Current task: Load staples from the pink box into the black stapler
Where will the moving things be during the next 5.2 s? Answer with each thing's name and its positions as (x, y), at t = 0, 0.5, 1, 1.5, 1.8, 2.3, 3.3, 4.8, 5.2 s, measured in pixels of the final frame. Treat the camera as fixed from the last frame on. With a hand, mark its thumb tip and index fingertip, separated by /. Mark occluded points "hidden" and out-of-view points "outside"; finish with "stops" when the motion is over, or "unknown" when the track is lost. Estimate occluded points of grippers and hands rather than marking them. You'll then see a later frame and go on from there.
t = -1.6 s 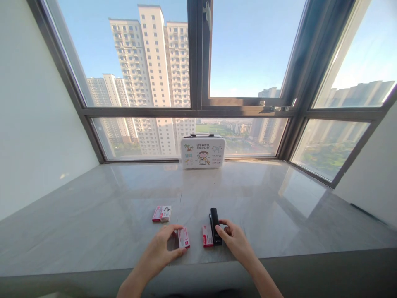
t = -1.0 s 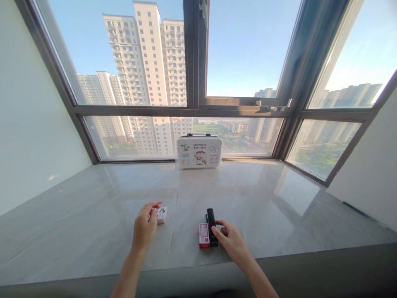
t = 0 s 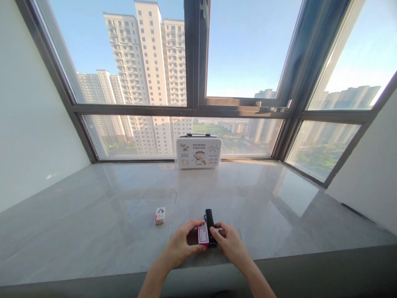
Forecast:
black stapler: (210, 227) (210, 226) (210, 226) (206, 225) (204, 224) (206, 222) (254, 208) stops
pink staple box: (202, 244) (202, 244) (202, 245) (197, 243) (195, 242) (198, 240) (248, 218) stops
pink staple box: (202, 237) (202, 237) (202, 241) (197, 240) (195, 239) (198, 236) (248, 215) stops
pink staple box: (203, 233) (202, 232) (201, 231) (197, 229) (195, 228) (197, 227) (249, 211) stops
small white printed box: (160, 215) (172, 216) (183, 216) (191, 215) (194, 214) (195, 212) (242, 202) stops
left hand: (206, 248)/(206, 223) (175, 214)/(174, 211) (182, 210)/(178, 223) (189, 209)/(186, 219) (192, 209)/(190, 223) (198, 209)/(192, 230) unknown
right hand: (212, 227)/(211, 231) (215, 235)/(218, 223) (205, 249)/(206, 232) (202, 246)/(203, 230) (200, 245)/(200, 231) (203, 243)/(202, 229) (261, 224)/(258, 210) unknown

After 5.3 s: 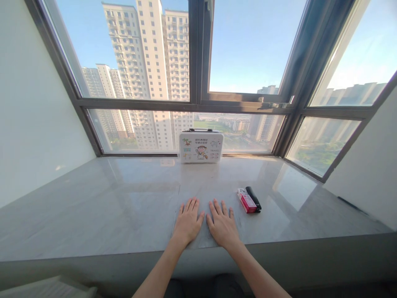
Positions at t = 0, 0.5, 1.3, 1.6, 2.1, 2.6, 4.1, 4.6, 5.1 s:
black stapler: (254, 199) (254, 199) (254, 199) (254, 199) (254, 199) (254, 199) (254, 199) (243, 198) (206, 203)
pink staple box: (247, 208) (247, 208) (247, 208) (247, 208) (247, 208) (247, 208) hidden (237, 207) (190, 213)
pink staple box: (248, 205) (248, 205) (248, 205) (248, 205) (248, 205) (248, 205) hidden (237, 204) (190, 209)
pink staple box: (249, 201) (249, 201) (249, 201) (249, 201) (249, 201) (249, 201) (249, 201) (237, 200) (191, 204)
small white printed box: (242, 193) (242, 193) (242, 193) (242, 193) (242, 193) (242, 193) (242, 193) (234, 190) (197, 189)

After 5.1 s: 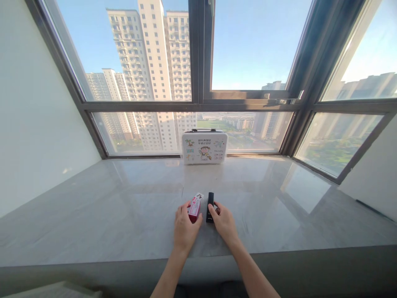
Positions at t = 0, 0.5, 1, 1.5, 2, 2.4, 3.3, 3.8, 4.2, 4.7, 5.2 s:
black stapler: (210, 207) (216, 210) (216, 211) (216, 213) (223, 216) (223, 209) (222, 213) stops
pink staple box: (193, 219) (193, 214) (193, 214) (193, 214) (196, 210) (205, 223) (214, 229) (219, 231) (210, 229) (209, 230) (215, 229)
pink staple box: (194, 214) (180, 208) (176, 206) stops
pink staple box: (194, 209) (179, 204) (168, 203) (163, 211) (156, 220) stops
left hand: (199, 213)/(193, 202) (180, 206)/(178, 203) (169, 208)/(162, 199) (176, 217)/(175, 210) (199, 212)/(196, 202) (208, 227)/(205, 218) (208, 238)/(209, 225) (207, 237)/(208, 225) (207, 238)/(208, 225) (206, 237)/(205, 225) (208, 224)/(208, 234)
right hand: (211, 205)/(211, 204) (217, 209)/(217, 206) (217, 209)/(217, 207) (218, 210)/(218, 209) (227, 214)/(230, 210) (223, 209)/(221, 201) (233, 219)/(232, 227) (226, 218)/(226, 220) (206, 211)/(207, 213) (213, 229)/(213, 230) (225, 221)/(231, 237)

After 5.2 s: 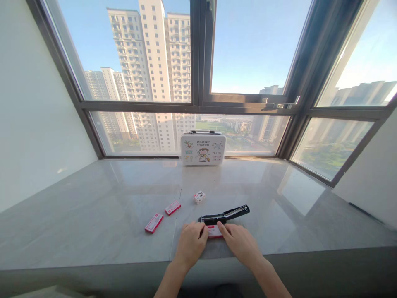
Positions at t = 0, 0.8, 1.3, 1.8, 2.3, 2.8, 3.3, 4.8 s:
black stapler: (220, 217) (212, 216) (209, 216) (208, 215) (224, 221) (220, 221) (170, 221) (168, 218)
pink staple box: (213, 232) (217, 232) (171, 228) (166, 224) hidden hidden hidden hidden
pink staple box: (172, 208) (172, 208) (172, 208) (172, 208) (188, 204) (194, 203) (159, 210) (157, 208)
small white printed box: (199, 197) (199, 197) (199, 197) (199, 197) (199, 197) (202, 203) (165, 211) (163, 208)
left hand: (206, 227)/(206, 237) (213, 225)/(212, 229) (176, 228)/(171, 228) (169, 224)/(170, 207) (192, 212)/(191, 197) (202, 215)/(202, 205) (164, 222)/(166, 212) (161, 218)/(164, 210)
right hand: (223, 223)/(229, 240) (206, 218)/(210, 213) (205, 217)/(210, 212) (205, 216)/(209, 212) (218, 214)/(224, 222) (220, 218)/(217, 214) (172, 221)/(169, 216) (170, 218)/(166, 217)

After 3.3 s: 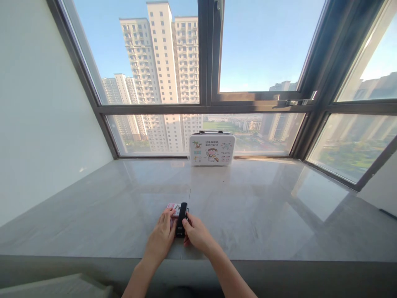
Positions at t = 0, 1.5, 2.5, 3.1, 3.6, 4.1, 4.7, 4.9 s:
left hand: (176, 220)/(178, 210) (173, 216)/(175, 208) (222, 223)/(222, 208) stops
right hand: (183, 219)/(180, 215) (181, 216)/(178, 215) (235, 224)/(234, 209) unknown

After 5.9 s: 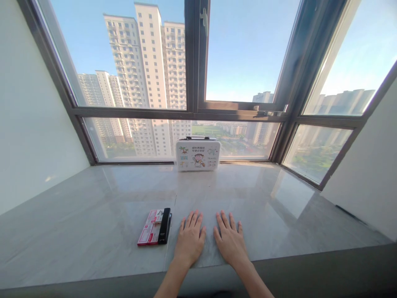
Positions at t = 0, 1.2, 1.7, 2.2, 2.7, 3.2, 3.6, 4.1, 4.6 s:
black stapler: (165, 225) (165, 225) (165, 225) (165, 225) (164, 226) (203, 219) (213, 219) stops
pink staple box: (154, 235) (154, 235) (154, 235) (154, 235) (154, 235) (154, 235) (154, 235) (175, 239) (206, 235)
left hand: (205, 227)/(204, 213) (204, 226)/(204, 214) (204, 225)/(204, 213) (204, 228)/(204, 214) (193, 259)/(198, 241) (204, 242)/(205, 226) (198, 236)/(198, 222) (175, 249)/(179, 237) (202, 241)/(203, 228)

